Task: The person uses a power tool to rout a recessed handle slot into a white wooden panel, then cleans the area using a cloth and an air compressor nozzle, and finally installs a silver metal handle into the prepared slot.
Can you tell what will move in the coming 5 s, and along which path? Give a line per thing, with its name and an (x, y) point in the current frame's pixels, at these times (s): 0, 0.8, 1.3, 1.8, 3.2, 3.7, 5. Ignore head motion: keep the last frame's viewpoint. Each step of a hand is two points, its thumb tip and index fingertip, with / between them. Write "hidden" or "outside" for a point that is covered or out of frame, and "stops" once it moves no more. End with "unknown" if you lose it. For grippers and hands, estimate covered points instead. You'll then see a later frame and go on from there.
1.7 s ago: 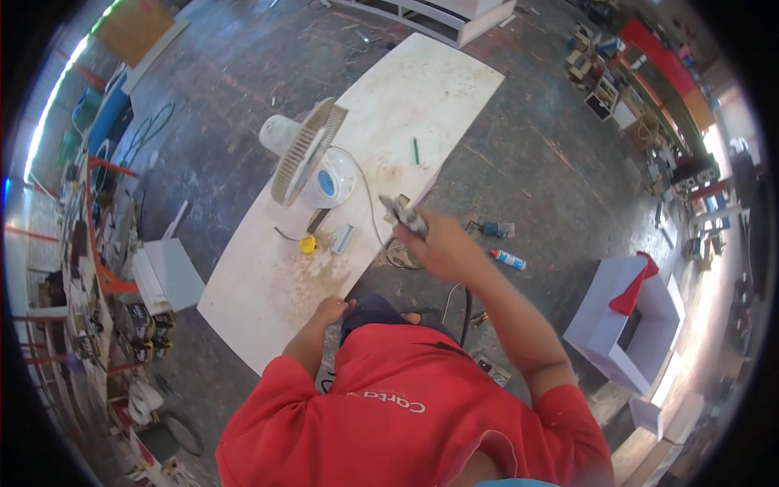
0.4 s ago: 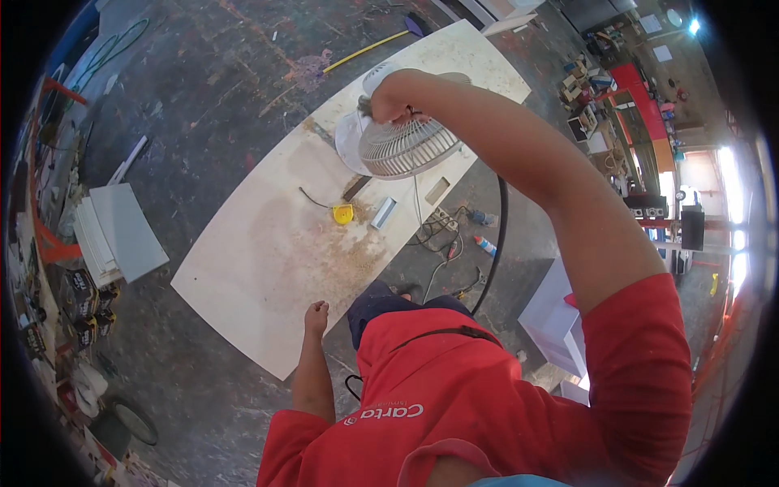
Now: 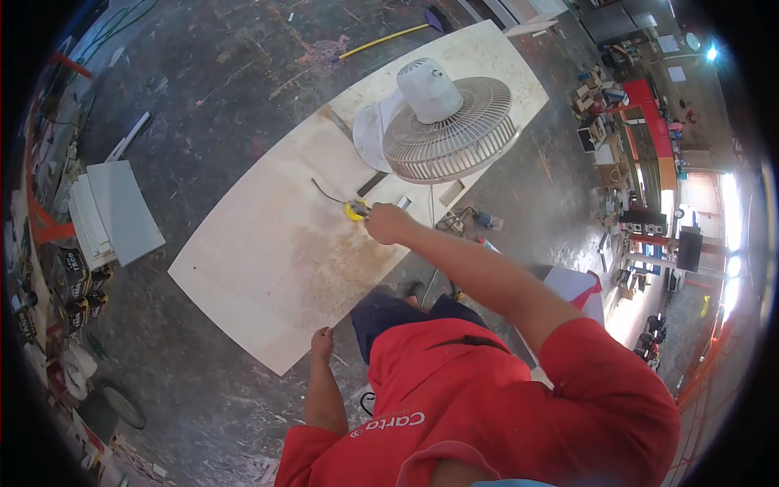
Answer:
metal air blow gun with black hose: (360, 209) (476, 191) (446, 277) (416, 273) (417, 340) (434, 329) (504, 260)
left hand: (331, 328)/(331, 330) (320, 331)/(318, 329) (371, 396)/(363, 392) (379, 420)/(371, 418) (363, 417)/(357, 413) (354, 411)/(349, 406) (383, 385)/(372, 378)
right hand: (370, 228)/(375, 226) (466, 199)/(472, 199) (439, 281)/(441, 289) (405, 290)/(411, 294) (421, 344)/(435, 339) (443, 335)/(447, 332) (498, 272)/(499, 264)

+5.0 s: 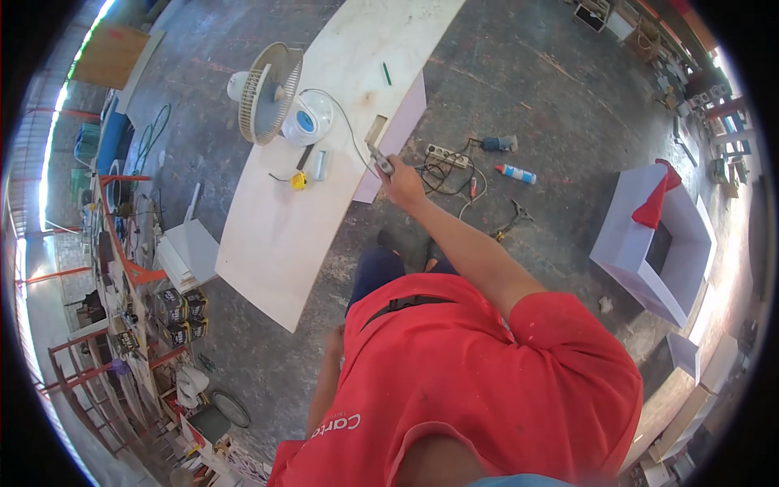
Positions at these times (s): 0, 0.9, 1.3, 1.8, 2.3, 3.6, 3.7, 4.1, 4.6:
metal air blow gun with black hose: (381, 161) (304, 128) (310, 65) (267, 35) (271, 37) (294, 46) (295, 46) (327, 61) (360, 100)
left hand: (349, 328)/(345, 323) (341, 268)/(342, 270) (319, 222)/(319, 224) (327, 245)/(327, 248) (338, 288)/(338, 290) (335, 293)/(336, 294) (335, 289)/(337, 291) (329, 285)/(329, 286) (323, 267)/(322, 268)
right hand: (375, 175)/(383, 167) (307, 125)/(316, 121) (301, 72)/(314, 78) (270, 44)/(292, 45) (270, 45)/(298, 43) (292, 54)/(320, 63) (291, 53)/(320, 63) (320, 69)/(335, 70) (354, 105)/(366, 106)

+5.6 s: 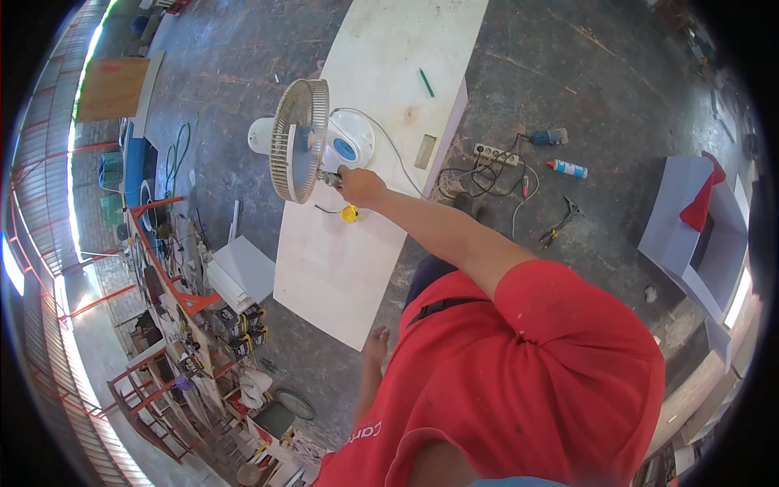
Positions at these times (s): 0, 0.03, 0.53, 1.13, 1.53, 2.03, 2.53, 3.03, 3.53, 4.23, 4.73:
metal air blow gun with black hose: (331, 179) (331, 180) (325, 181) (334, 141) (334, 121) (340, 113) (348, 133) (363, 178) (311, 222) (251, 141) (228, 160)
left hand: (385, 329)/(383, 326) (386, 330)/(383, 327) (391, 329)/(388, 325) (389, 328)/(387, 325) (389, 330)/(387, 326) (394, 330)/(390, 327) (397, 333)/(395, 330) (381, 323)/(381, 321) (345, 277)/(339, 294) (353, 261)/(340, 284) (324, 316)/(337, 329)
right hand: (338, 187)/(345, 178) (336, 187)/(343, 178) (333, 187)/(339, 180) (341, 149)/(349, 144) (332, 129)/(345, 130) (338, 126)/(347, 126) (345, 145)/(364, 154) (359, 183)/(372, 184) (306, 232)/(327, 226) (253, 151)/(262, 139) (231, 170)/(238, 155)

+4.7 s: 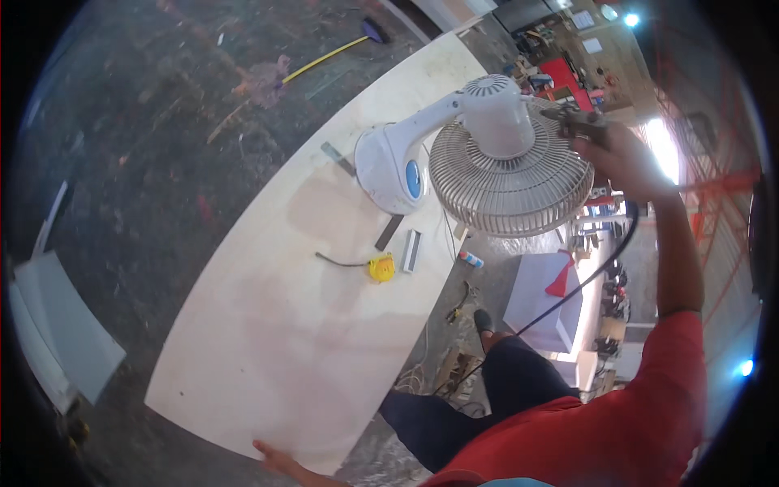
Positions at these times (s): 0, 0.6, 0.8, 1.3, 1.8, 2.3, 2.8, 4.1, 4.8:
metal air blow gun with black hose: (579, 127) (373, 290) (312, 358) outside outside (354, 386) (466, 199) (419, 400) (519, 202)
left hand: (254, 437)/(269, 450) (242, 406)/(257, 421) (238, 416)/(258, 427) outside/(219, 486) outside (156, 422)/(160, 418) (153, 366)/(128, 333) (201, 375)/(211, 379) (217, 390)/(223, 397)
right hand: (572, 139)/(573, 131) (369, 302)/(385, 290) (315, 380)/(334, 356) outside outside (346, 405)/(368, 377) (456, 214)/(469, 223) (410, 413)/(428, 395) (514, 210)/(513, 224)

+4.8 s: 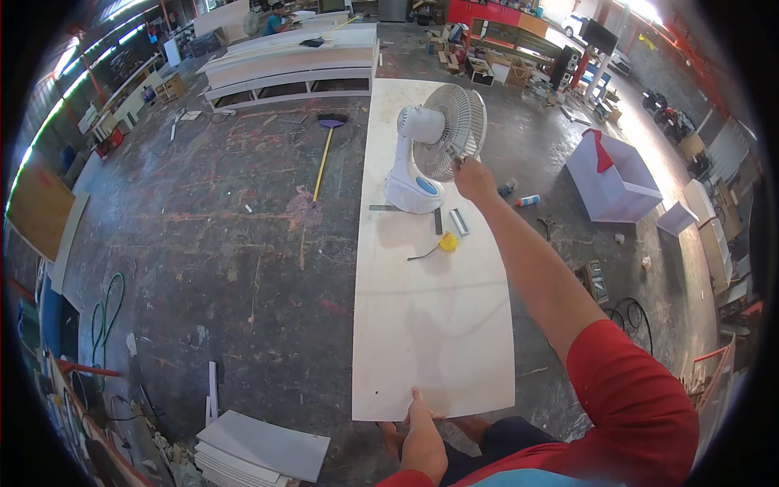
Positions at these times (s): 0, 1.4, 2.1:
metal air blow gun with black hose: (456, 158) (427, 283) (549, 467)
left hand: (407, 399)/(416, 408) (376, 460)/(377, 464) (400, 413)/(392, 414)
right hand: (455, 164)/(467, 168) (430, 291)/(437, 290) (543, 473)/(544, 481)

